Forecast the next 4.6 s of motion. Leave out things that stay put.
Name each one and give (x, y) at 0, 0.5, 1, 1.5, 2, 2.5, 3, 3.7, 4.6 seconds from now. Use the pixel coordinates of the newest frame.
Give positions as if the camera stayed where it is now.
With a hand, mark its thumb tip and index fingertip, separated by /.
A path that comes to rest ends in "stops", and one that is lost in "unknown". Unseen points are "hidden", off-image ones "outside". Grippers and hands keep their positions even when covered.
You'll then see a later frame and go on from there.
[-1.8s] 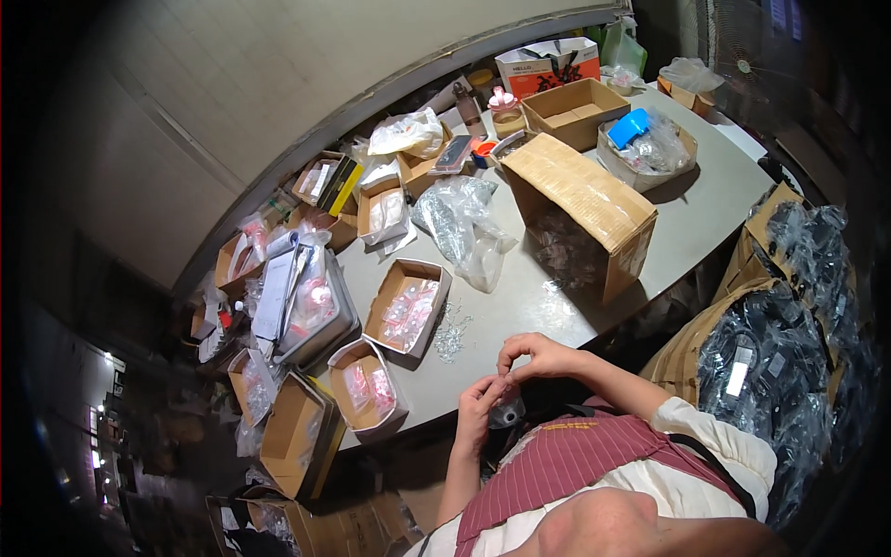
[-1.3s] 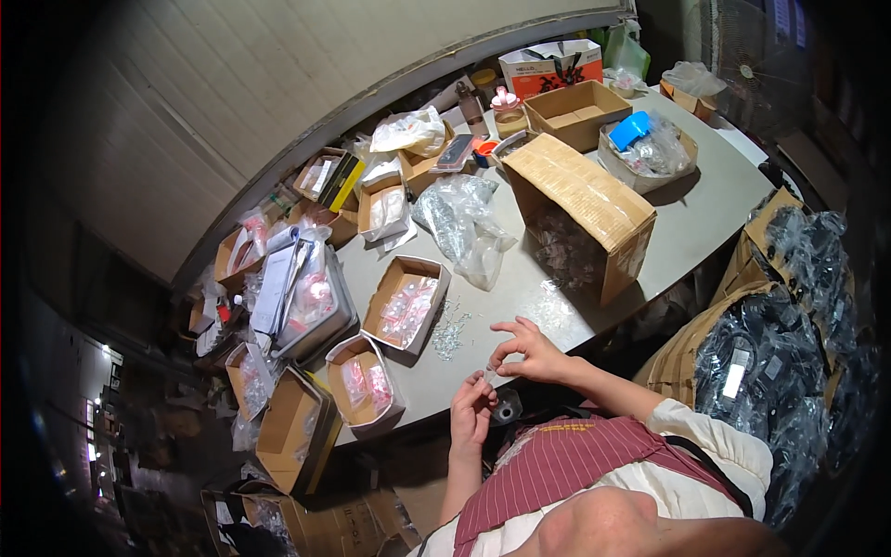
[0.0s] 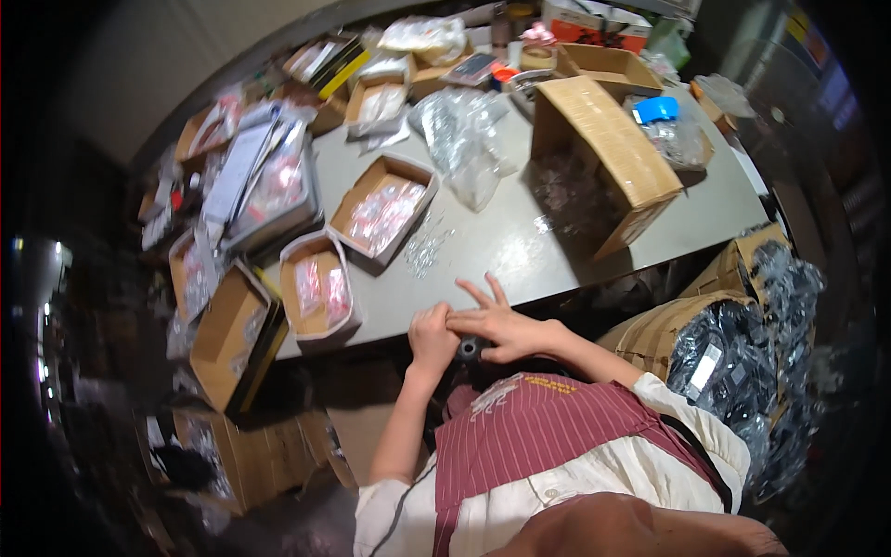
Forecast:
left hand: (457, 316)/(449, 320) (438, 348)/(423, 366) (486, 356)/(472, 364) (497, 339)/(486, 340) (497, 338)/(487, 336) (500, 333)/(489, 328) (501, 334)/(490, 334) stops
right hand: (484, 351)/(448, 324) (463, 250)/(471, 219) (423, 239)/(427, 206) (452, 288)/(449, 248) (453, 296)/(446, 256) (464, 278)/(460, 257) (504, 268)/(494, 258) (487, 274)/(485, 270) (482, 267)/(486, 263)

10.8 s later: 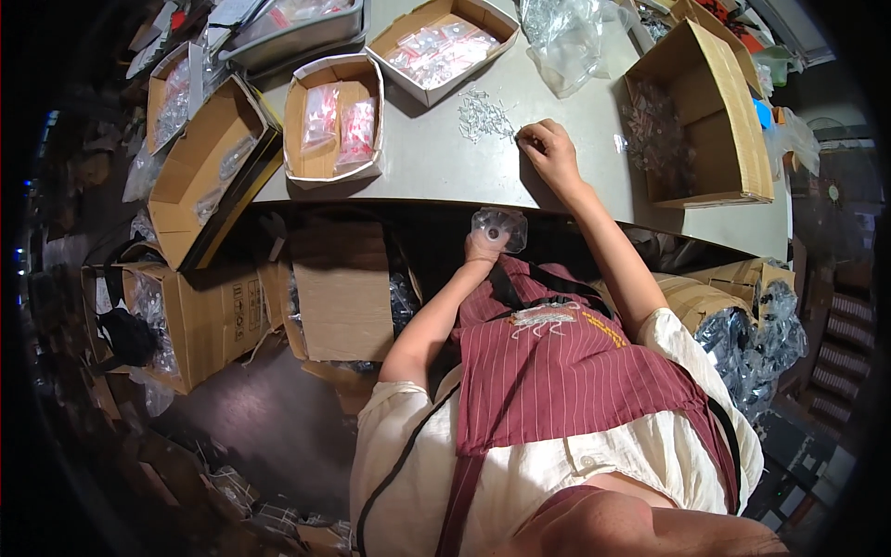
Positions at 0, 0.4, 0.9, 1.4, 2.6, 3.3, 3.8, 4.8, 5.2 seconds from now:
right hand: (523, 143)/(522, 136) (535, 157)/(533, 149) (534, 162)/(531, 153) (536, 144)/(528, 133) (544, 155)/(527, 140) (559, 155)/(546, 135) (556, 165)/(546, 144) (533, 175)/(523, 162) (530, 199)/(512, 186)

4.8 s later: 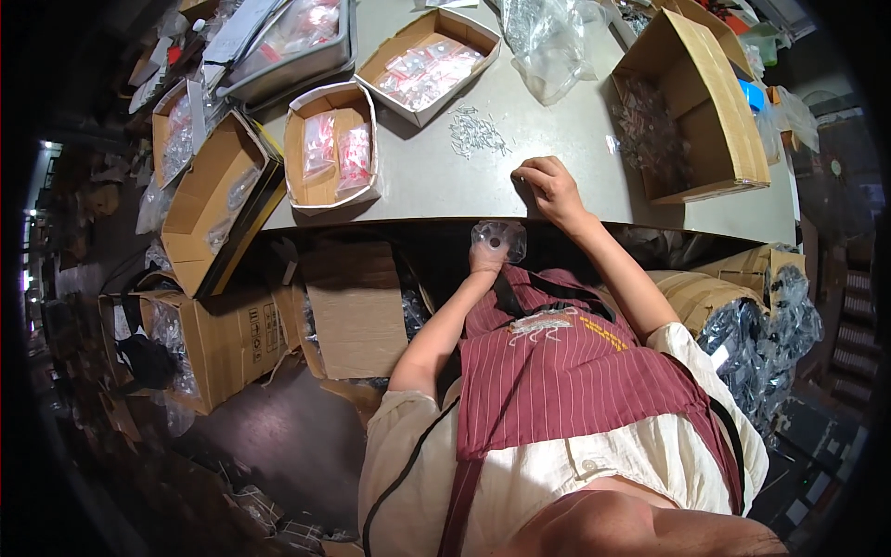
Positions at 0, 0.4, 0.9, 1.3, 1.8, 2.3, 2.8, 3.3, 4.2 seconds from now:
small clear zip bag: hidden hidden hidden hidden hidden hidden (472, 277) (502, 250) (502, 236)
left hand: (503, 239)/(498, 240) (507, 238)/(497, 236) (506, 240)/(498, 239) (506, 239)/(498, 237) (507, 235)/(500, 235) (503, 251)/(497, 248) (502, 297)/(485, 272) (527, 255)/(520, 239) (493, 229)/(489, 226)
right hand: (529, 185)/(517, 173) (528, 209)/(508, 197) (521, 173)/(509, 150) (521, 187)/(514, 162) (532, 232)/(521, 217) (527, 212)/(521, 205) (508, 277)/(490, 270) (518, 256)/(512, 237) (513, 239)/(514, 220)

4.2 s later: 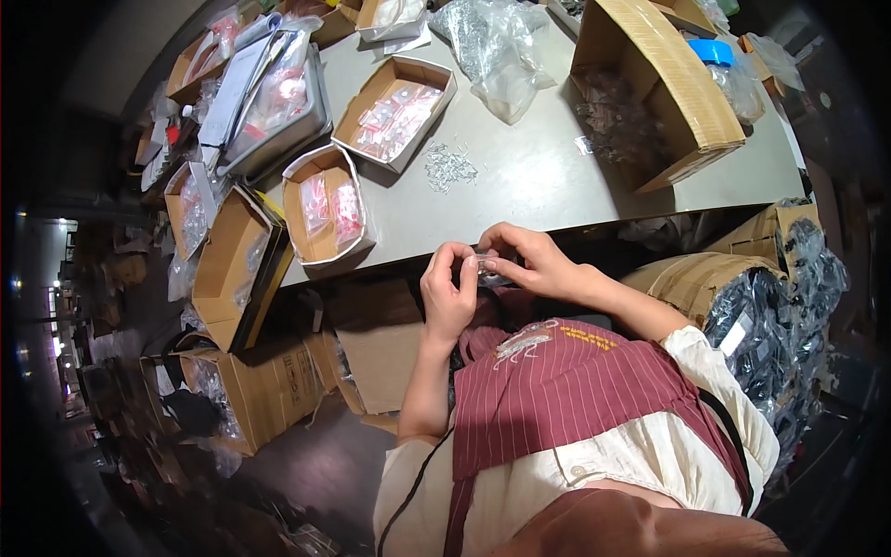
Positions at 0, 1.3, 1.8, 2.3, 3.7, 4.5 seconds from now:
small clear zip bag: hidden hidden hidden (505, 209) (507, 238) (504, 257)
left hand: (473, 256)/(469, 255) (417, 107)/(399, 108) (404, 104)/(410, 108) (495, 205)/(495, 216) (511, 234)/(499, 239) (498, 244)/(498, 255)
right hand: (490, 263)/(489, 245) (517, 214)/(514, 206) (518, 216)/(515, 207) (511, 208)/(504, 188) (506, 254)/(520, 249) (506, 244)/(512, 258)

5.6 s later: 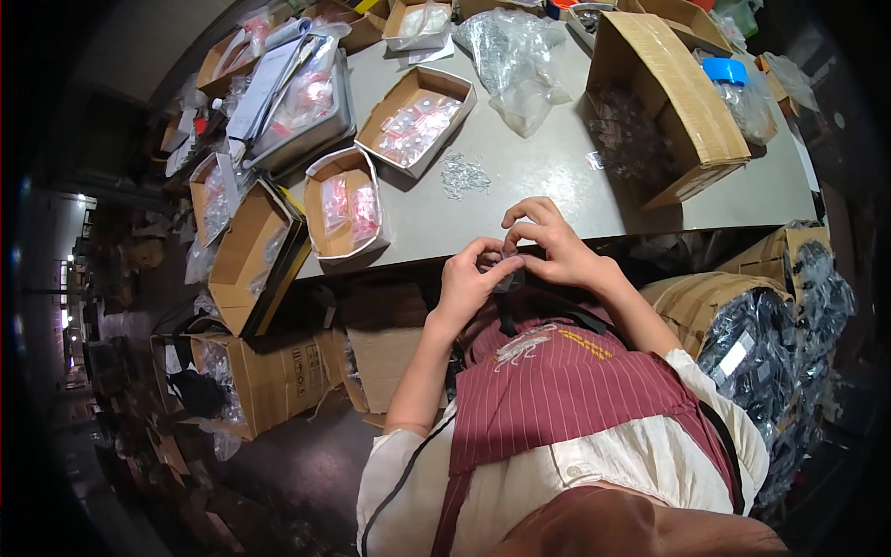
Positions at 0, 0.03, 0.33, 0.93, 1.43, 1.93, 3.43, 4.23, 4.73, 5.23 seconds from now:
left hand: (518, 260)/(505, 251) (519, 260)/(506, 253) (518, 262)/(511, 259) (483, 241)/(480, 236) (492, 258)/(482, 252) (483, 286)/(463, 298) (526, 274)/(515, 266) (526, 265)/(515, 254) (524, 274)/(518, 269) (524, 272)/(516, 272)
right hand: (524, 258)/(515, 248) (524, 259)/(518, 248) (521, 268)/(518, 253) (517, 251)/(513, 239) (506, 270)/(492, 266) (481, 209)/(486, 168) (494, 247)/(490, 202) (510, 224)/(508, 191) (521, 209)/(508, 195) (517, 212)/(513, 202)

